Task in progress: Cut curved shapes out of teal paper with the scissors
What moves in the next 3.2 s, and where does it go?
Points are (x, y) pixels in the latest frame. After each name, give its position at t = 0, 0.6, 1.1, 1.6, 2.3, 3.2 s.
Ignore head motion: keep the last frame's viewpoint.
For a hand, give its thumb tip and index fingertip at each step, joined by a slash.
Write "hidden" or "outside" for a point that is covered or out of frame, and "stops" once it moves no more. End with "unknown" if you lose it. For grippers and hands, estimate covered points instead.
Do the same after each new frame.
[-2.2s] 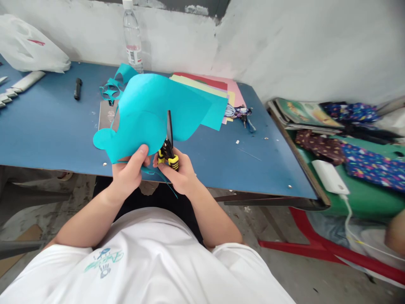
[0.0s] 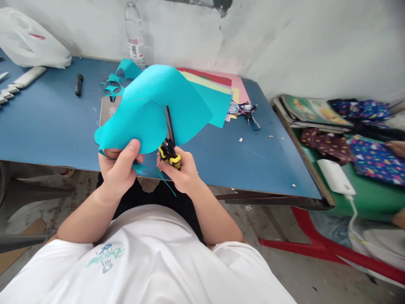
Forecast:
teal paper sheet with curved cuts: (153, 106) (150, 108) (151, 108) (160, 94) (149, 106) (150, 117)
left hand: (141, 139)/(134, 152) (137, 138)/(134, 157) (114, 125)/(109, 148) (158, 163)/(156, 172) (128, 120)/(134, 114) (136, 133)/(131, 126)

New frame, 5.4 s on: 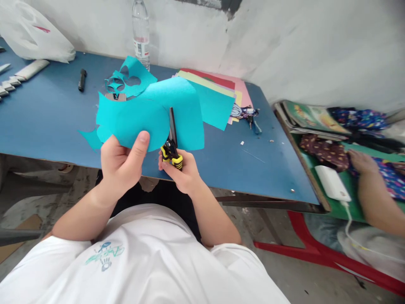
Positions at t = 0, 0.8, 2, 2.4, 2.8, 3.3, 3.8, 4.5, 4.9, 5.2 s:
teal paper sheet with curved cuts: (155, 116) (155, 118) (157, 118) (156, 117) (156, 115) (162, 112) (163, 110) (159, 113) stops
left hand: (147, 134)/(147, 148) (153, 137)/(147, 151) (155, 140)/(149, 156) (154, 139)/(152, 149) (153, 139)/(147, 154) (156, 139)/(155, 141) (149, 146)/(142, 153) (138, 148)/(141, 151) stops

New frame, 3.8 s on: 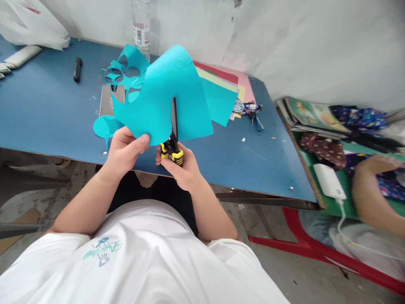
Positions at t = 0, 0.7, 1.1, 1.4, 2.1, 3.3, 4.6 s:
teal paper sheet with curved cuts: (163, 101) (158, 105) (159, 105) (158, 104) (155, 111) (149, 110) (150, 104)
left hand: (148, 140)/(141, 148) (136, 142)/(139, 146) (138, 143)/(140, 148) (137, 145)/(138, 149) (128, 140)/(127, 152) (125, 137)/(114, 156) (141, 137)/(152, 130)

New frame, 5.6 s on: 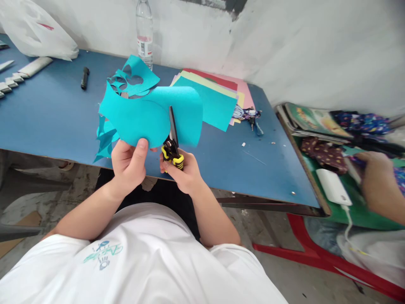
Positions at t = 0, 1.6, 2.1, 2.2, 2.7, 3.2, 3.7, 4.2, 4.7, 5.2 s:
yellow and black scissors: (172, 146) (174, 150) (180, 150) (180, 149) (176, 149) (181, 120) (177, 89) (176, 99) (173, 100) (172, 102)
teal paper sheet with curved cuts: (154, 116) hidden (161, 112) (163, 112) (167, 116) (167, 83) (163, 57) (162, 70) (156, 68) (157, 70)
right hand: (160, 162)/(161, 163) (164, 172)/(156, 162) (166, 177)/(157, 160) (167, 176)/(159, 158) (163, 173)/(157, 159) (167, 150)/(160, 135) (162, 114)/(161, 100) (161, 119)/(162, 108) (161, 124)/(155, 114) (161, 126)/(157, 119)

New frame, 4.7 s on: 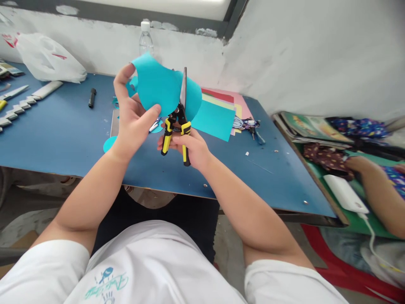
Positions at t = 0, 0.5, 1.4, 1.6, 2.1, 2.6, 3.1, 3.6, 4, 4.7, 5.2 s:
left hand: (162, 109)/(138, 71) (169, 109)/(162, 104) (167, 107)/(160, 103) (166, 108)/(158, 99) (164, 107)/(157, 100) (161, 109)/(155, 102) (159, 110)/(150, 104) (155, 108)/(147, 105) (154, 106)/(146, 105) stops
right hand: (169, 139)/(162, 129) (169, 140)/(164, 133) (167, 140)/(166, 134) (168, 142)/(166, 134) (169, 142)/(168, 135) (170, 143)/(169, 136) (172, 143)/(171, 137) stops

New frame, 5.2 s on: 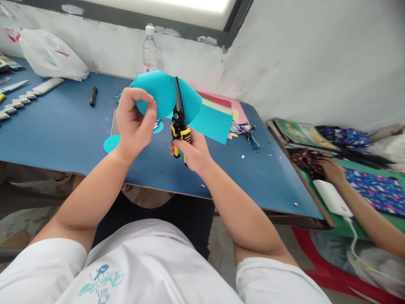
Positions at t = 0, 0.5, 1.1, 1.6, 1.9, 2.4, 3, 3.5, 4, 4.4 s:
left hand: (157, 104)/(150, 105) (155, 103)/(149, 103) (154, 100)/(147, 102) (147, 98)/(146, 94) (161, 105)/(161, 90) (164, 107)/(157, 93) (164, 110)/(157, 89) (165, 112)/(156, 89) (168, 113)/(159, 89) (168, 114)/(164, 89)

